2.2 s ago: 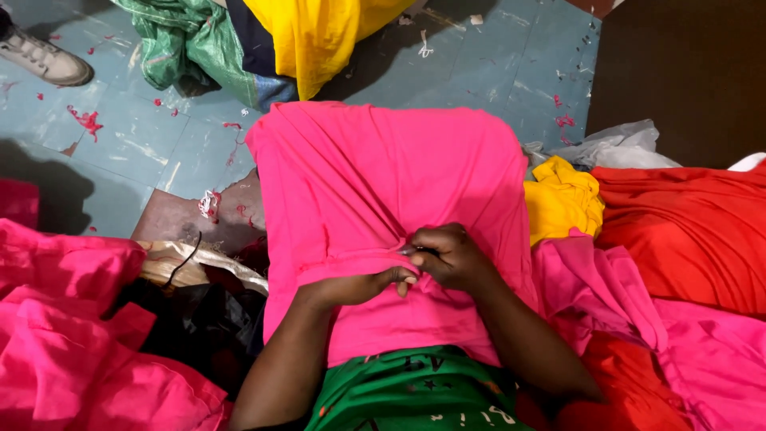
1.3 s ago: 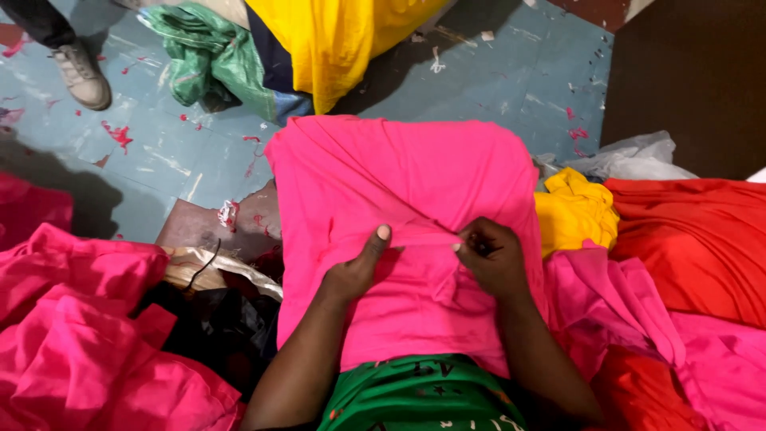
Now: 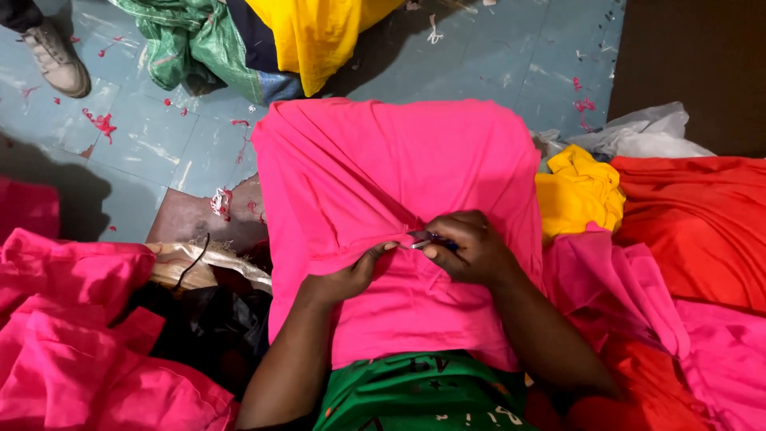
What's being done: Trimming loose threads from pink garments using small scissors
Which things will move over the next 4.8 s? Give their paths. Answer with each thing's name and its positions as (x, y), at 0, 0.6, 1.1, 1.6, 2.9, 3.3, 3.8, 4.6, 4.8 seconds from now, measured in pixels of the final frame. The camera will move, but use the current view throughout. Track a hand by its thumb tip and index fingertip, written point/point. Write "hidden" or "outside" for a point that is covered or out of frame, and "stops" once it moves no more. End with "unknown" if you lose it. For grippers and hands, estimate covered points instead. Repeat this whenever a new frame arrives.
small blue-handled thread scissors: (429, 241) (424, 242) (417, 243) (411, 243) (453, 229) (457, 226) (424, 244) stops
right hand: (424, 249)/(425, 243) (411, 255)/(413, 244) (410, 248)/(415, 248) (401, 254)/(407, 248) (428, 232)/(429, 234) (431, 229)/(431, 228) (415, 255)/(416, 246) (413, 246)/(415, 245) (412, 245)/(415, 244)

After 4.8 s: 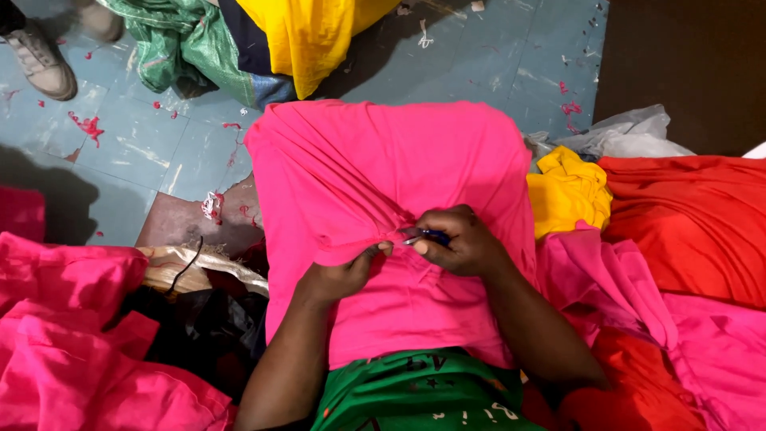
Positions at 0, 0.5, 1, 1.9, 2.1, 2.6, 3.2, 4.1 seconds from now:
small blue-handled thread scissors: (423, 236) (415, 238) (406, 240) stops
left hand: (381, 245)/(383, 258) (381, 246)/(383, 262) (393, 247)/(386, 270) (398, 249)/(386, 272) (395, 250)/(383, 273) (398, 252)/(386, 275) (396, 252)/(387, 275) (394, 259)/(389, 276)
right hand: (412, 241)/(415, 241) (405, 247)/(406, 240) stops

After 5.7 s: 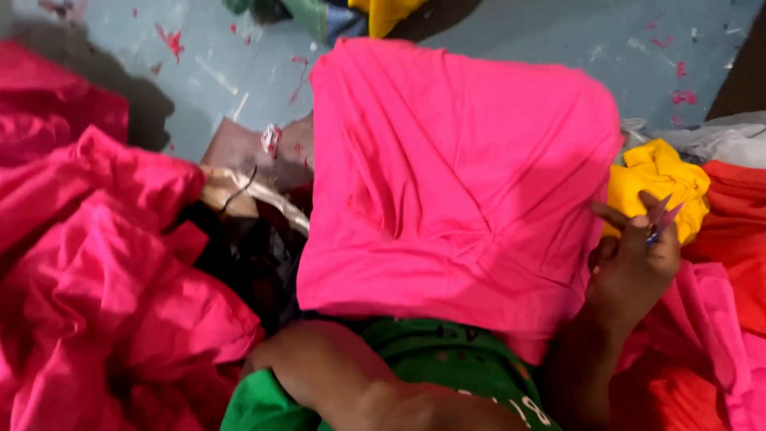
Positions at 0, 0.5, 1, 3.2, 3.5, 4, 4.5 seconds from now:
pink T-shirt: (455, 192) (456, 190) (460, 187) (708, 95) (516, 159) (442, 207) (428, 197)
small blue-handled thread scissors: (659, 224) (607, 223) (614, 225) hidden hidden (530, 150) (526, 165)
right hand: (641, 216)/(639, 203) (599, 217)/(600, 202) (605, 215)/(599, 205) unknown

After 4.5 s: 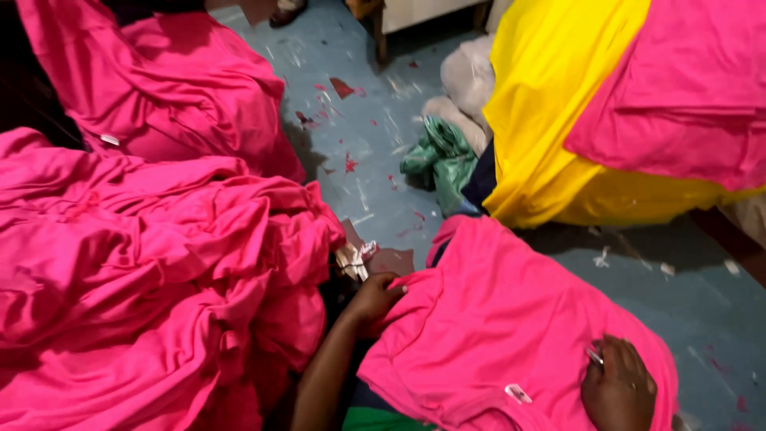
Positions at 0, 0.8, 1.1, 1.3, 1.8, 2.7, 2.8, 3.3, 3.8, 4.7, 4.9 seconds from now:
pink T-shirt: (509, 341) (523, 332) (539, 344) (561, 354) (547, 341) (534, 327) (534, 327) (546, 319) (544, 328) (539, 326) (539, 322)
small blue-handled thread scissors: (595, 357) (563, 356) (548, 356) (530, 346) (505, 324) (653, 360) (649, 387) (496, 389) (515, 385) (526, 377) (524, 370)
left hand: (408, 287)/(406, 292) (400, 258)/(406, 261) (452, 264)/(450, 267) (485, 279)/(483, 282) (488, 298)/(486, 299) (383, 220)/(383, 222) (378, 233)/(381, 233) (448, 276)/(426, 307) (505, 364)/(515, 351) (489, 345)/(488, 350) (495, 341)/(494, 345)
right hand: (602, 359)/(598, 344) (632, 358)/(613, 335) (555, 337)/(524, 340) (536, 334)/(503, 333) (513, 308)/(491, 329) (639, 363)/(620, 360) (628, 384)/(611, 383) (471, 393)/(484, 386) (490, 381)/(490, 372) (524, 378)/(507, 374) (522, 372)/(518, 370)

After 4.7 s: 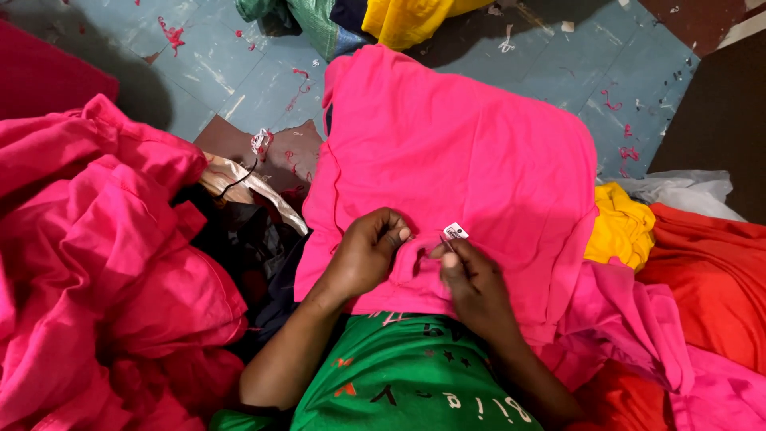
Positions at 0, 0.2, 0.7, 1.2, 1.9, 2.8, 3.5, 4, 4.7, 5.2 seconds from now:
pink T-shirt: (452, 194) (451, 193) (440, 191) (444, 188) (441, 189) (448, 192) (445, 198) (430, 195) (414, 194) (408, 196)
small blue-handled thread scissors: (454, 253) (449, 249) (426, 245) (436, 269) (419, 267) (453, 229) (457, 232) (429, 250) (414, 242) (422, 249)
left hand: (407, 229)/(408, 234) (411, 228)/(411, 232) (410, 231)/(405, 235) (358, 194)/(361, 198) (365, 270)/(361, 266) (416, 243)/(407, 236) (403, 235)/(412, 235) (379, 223)/(385, 221) (390, 236)/(393, 237) (388, 239)/(386, 245)
right hand: (451, 256)/(433, 257) (447, 255)/(443, 251) (428, 243)/(432, 252) (419, 286)/(411, 243) (396, 276)/(406, 276) (422, 226)/(426, 244) (423, 228)/(426, 236) (443, 236)/(411, 258) (424, 237)/(411, 262) (429, 249)/(414, 268)

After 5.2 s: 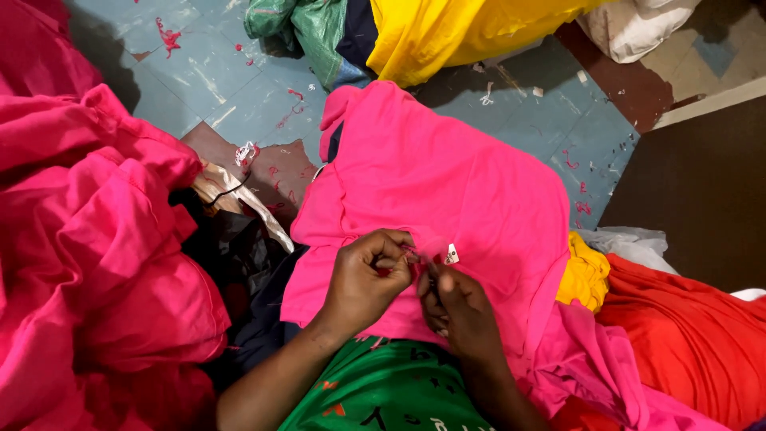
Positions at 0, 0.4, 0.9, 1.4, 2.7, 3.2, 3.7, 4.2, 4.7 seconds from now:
pink T-shirt: (431, 224) (432, 226) (429, 222) (439, 221) (439, 223) (439, 221) (445, 223) (446, 223) (452, 223)
small blue-handled thread scissors: (433, 275) (454, 257) (466, 243) (468, 229) (455, 234) (468, 228) stops
left hand: (400, 263)/(401, 269) (405, 263)/(406, 266) (422, 290)/(419, 289) (353, 220)/(359, 212) (392, 245)/(395, 247) (398, 250)/(399, 236) (414, 253)/(414, 256) (423, 257)/(425, 253) (402, 265)/(401, 267)
right hand: (443, 275)/(422, 293) (431, 253)/(432, 241) (451, 231)/(448, 231) (448, 230)/(443, 233) (435, 239)/(432, 240) (444, 232)/(442, 235) (444, 231)/(445, 234) (439, 236)/(439, 236) (445, 232)/(444, 230)

